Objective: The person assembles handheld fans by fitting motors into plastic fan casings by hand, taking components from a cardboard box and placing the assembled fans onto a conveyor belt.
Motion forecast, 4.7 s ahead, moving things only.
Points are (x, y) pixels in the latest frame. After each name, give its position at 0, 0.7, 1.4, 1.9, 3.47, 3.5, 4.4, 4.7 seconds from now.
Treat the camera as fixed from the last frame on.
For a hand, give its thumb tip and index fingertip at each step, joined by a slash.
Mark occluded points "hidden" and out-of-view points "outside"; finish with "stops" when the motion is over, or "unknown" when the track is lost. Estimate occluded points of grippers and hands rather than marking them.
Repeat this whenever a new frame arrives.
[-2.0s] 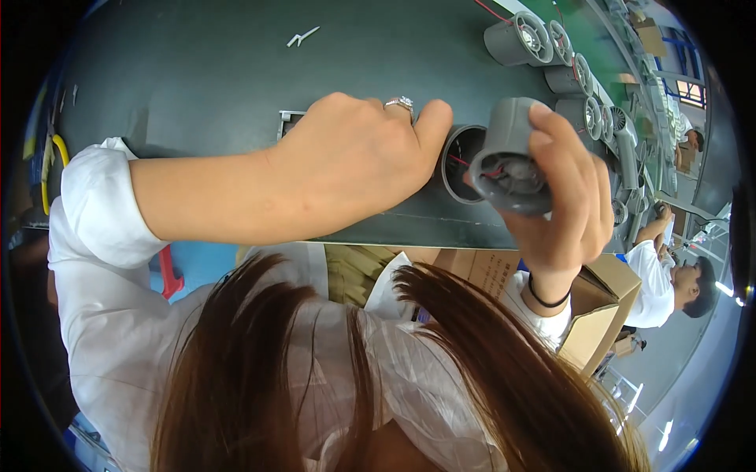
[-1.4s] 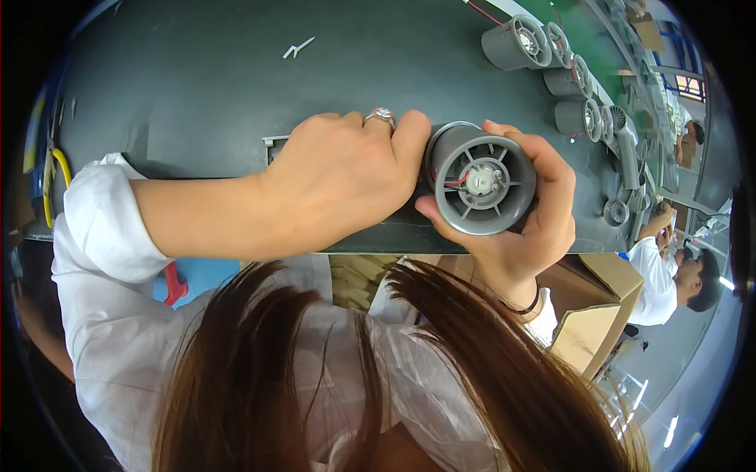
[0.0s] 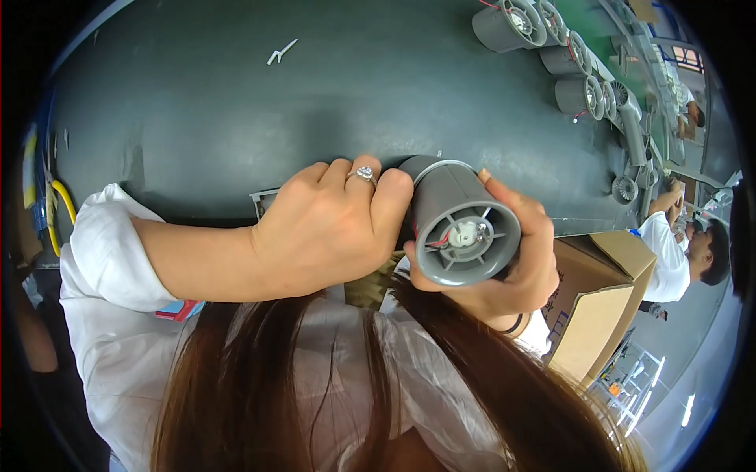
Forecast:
gray cylindrical motor with red wire: (462, 227) (450, 242) (443, 247) (439, 245) (475, 228) (475, 229) (464, 244) (466, 243)
left hand: (372, 201)/(372, 190) (367, 201)/(375, 186) (363, 211)/(372, 191) (361, 209)/(368, 189) (375, 205)/(388, 186) (375, 205)/(391, 186) (370, 217)/(379, 196) (372, 222)/(377, 195)
right hand: (405, 245)/(493, 184) (405, 242)/(499, 201) (447, 228)/(481, 206) (439, 231)/(476, 206) (428, 224)/(502, 188) (428, 225)/(503, 189) (422, 245)/(482, 197) (411, 254)/(490, 193)

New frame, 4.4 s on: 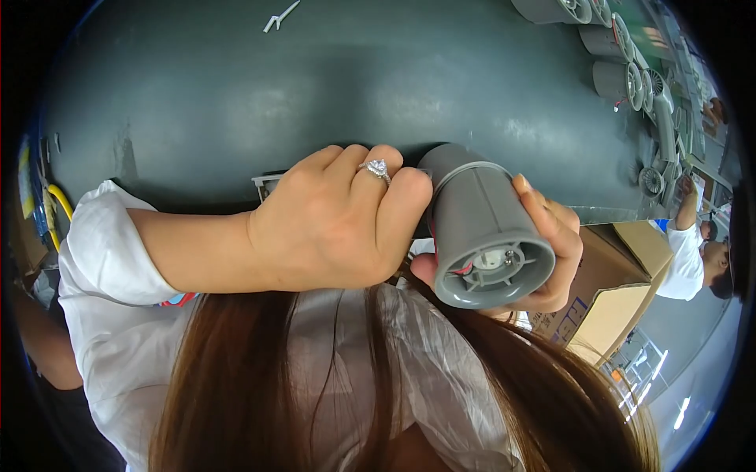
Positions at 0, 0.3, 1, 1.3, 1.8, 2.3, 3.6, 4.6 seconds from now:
gray plastic fan casing with handle: (432, 168) (432, 173) (433, 139) (429, 142) (420, 149) (429, 151) (443, 147) (435, 165)
gray cylindrical motor with red wire: (487, 240) (489, 238) (482, 230) (493, 230) (478, 224) (481, 228) (494, 230) (507, 204)
left hand: (382, 200)/(392, 179) (384, 206)/(390, 178) (378, 160)/(381, 151) (374, 163)/(385, 148) (370, 173)/(387, 152) (379, 174)/(396, 154) (393, 171)/(411, 154) (397, 185)/(402, 167)
right hand: (440, 235)/(511, 188) (427, 244)/(521, 184) (476, 256)/(527, 228) (491, 233)/(539, 213) (427, 219)/(534, 188) (413, 248)/(521, 182) (436, 225)/(543, 195) (439, 193)/(531, 152)

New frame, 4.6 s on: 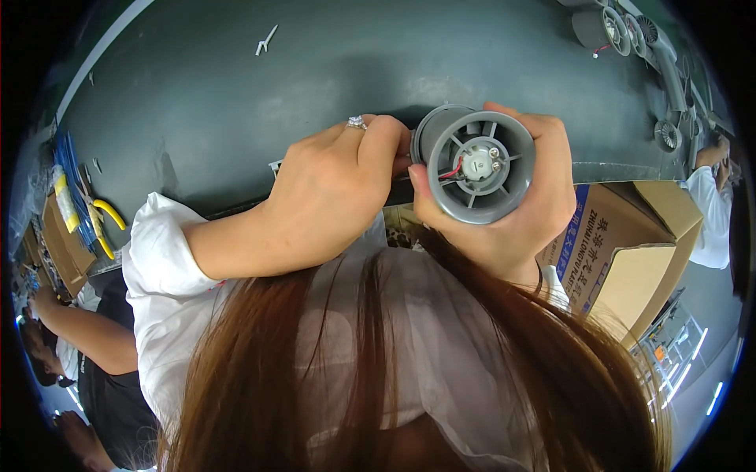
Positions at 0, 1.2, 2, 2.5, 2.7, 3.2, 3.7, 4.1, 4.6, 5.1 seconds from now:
gray plastic fan casing with handle: (417, 142) (417, 158) (419, 152) (425, 154) (425, 167) (426, 174) (427, 176) (423, 175) (436, 176) (415, 168)
gray cylindrical motor with red wire: (476, 164) (478, 176) (481, 176) (486, 183) (491, 194) (486, 206) (485, 208) (485, 203) (483, 187) (463, 175)
left hand: (389, 163)/(387, 148) (394, 170)/(391, 159) (399, 171)/(395, 159) (404, 171)/(400, 158) (394, 190)/(411, 162) (405, 214)/(387, 187) (399, 222)/(396, 181) (397, 219)/(383, 191) (399, 220)/(398, 185) (394, 202)/(385, 180)
right hand: (417, 164)/(487, 114) (393, 202)/(458, 178) (407, 193)/(468, 172) (419, 198)/(548, 150) (442, 211)/(556, 144) (429, 245)/(537, 169) (426, 247)/(530, 170) (419, 245)/(540, 148) (415, 244)/(519, 130) (393, 219)/(488, 100)

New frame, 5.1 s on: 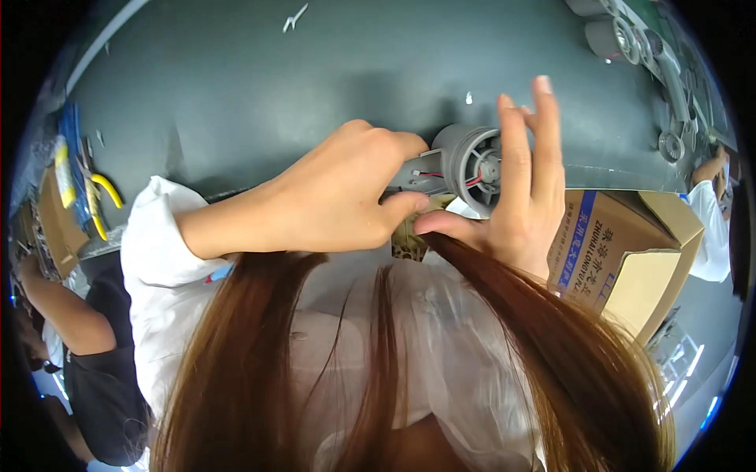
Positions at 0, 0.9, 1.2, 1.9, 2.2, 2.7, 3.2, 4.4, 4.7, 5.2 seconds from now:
gray plastic fan casing with handle: (437, 163) (447, 139) (479, 138) (504, 121) (481, 125) (453, 134) (451, 138) (447, 153) (452, 171) (472, 183)
gray cylindrical motor with red wire: (484, 171) (484, 143) (521, 136) (541, 126) (521, 128) (498, 139) (497, 143) (494, 154) (501, 153) (515, 162)
left hand: (416, 195)/(406, 174) (413, 159)/(423, 146) (428, 150)/(434, 141) (476, 158)/(463, 140) (448, 150)/(445, 143) (415, 161)/(422, 158) (403, 170)/(417, 163) (408, 174)/(405, 171) (415, 163)/(398, 174) (438, 173)/(417, 190)
right hand: (415, 212)/(514, 98) (440, 174)/(507, 100) (460, 165)/(526, 93) (480, 146)/(537, 80) (459, 149)/(530, 82) (450, 149)/(517, 93) (452, 151)/(508, 93) (459, 194)/(508, 106) (523, 208)/(502, 90) (563, 191)/(503, 100)

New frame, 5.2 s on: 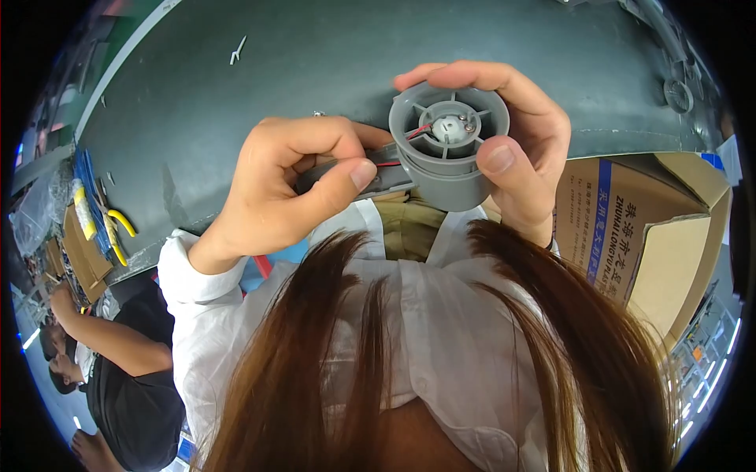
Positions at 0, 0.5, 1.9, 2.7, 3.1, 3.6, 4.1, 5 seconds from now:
gray plastic fan casing with handle: (399, 168) (302, 168) (360, 148) (386, 133) (388, 148) (395, 178) (395, 169) hidden
gray cylindrical motor with red wire: (449, 131) (368, 143) (411, 139) (427, 120) (442, 138) (451, 165) (455, 156) hidden
left hand: (368, 164)/(351, 187) (366, 196)/(340, 190) (369, 163)/(362, 149) (331, 178)/(355, 168) (318, 179)/(342, 169) (309, 180)/(330, 173) (327, 158)/(318, 157) unknown
right hand: (495, 149)/(428, 66) (478, 186)/(453, 77) (452, 191)/(439, 73) (433, 192)/(420, 95) (400, 183)/(403, 110) (398, 176)/(399, 110) (387, 160)/(405, 75) (534, 76)/(552, 64)

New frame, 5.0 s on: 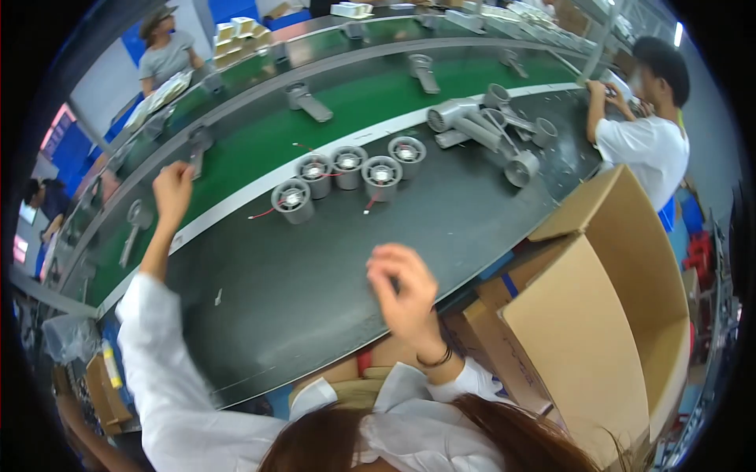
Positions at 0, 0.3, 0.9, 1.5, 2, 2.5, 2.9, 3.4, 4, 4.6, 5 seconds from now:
gray plastic fan casing with handle: hidden hidden (479, 125) (309, 321) (286, 324) (270, 308) (270, 299) (295, 313) (293, 316) (297, 318) (283, 323)
gray cylindrical motor with red wire: (347, 166) (347, 166) (347, 166) (347, 166) (347, 166) (324, 199) (324, 236) (335, 266) (309, 293) (295, 288) (290, 307)
left hand: (192, 167)/(188, 172) (206, 270)/(209, 291) (289, 330)/(287, 345) (277, 329)/(301, 291) (283, 357)/(287, 297) (262, 319)/(282, 318) (264, 309)/(277, 309) (292, 339)/(284, 290) (291, 325)/(281, 306) (282, 331)/(276, 325) (275, 329)/(268, 322)
right hand: (373, 273)/(378, 261) (478, 156)/(508, 134) (465, 143)/(474, 135) (285, 388)/(274, 381) (364, 180)/(348, 126) (310, 201)/(310, 159) (283, 247)/(292, 219) (343, 295)/(296, 262) (311, 301)/(271, 289) (301, 318)/(257, 284) (277, 333)/(251, 290)

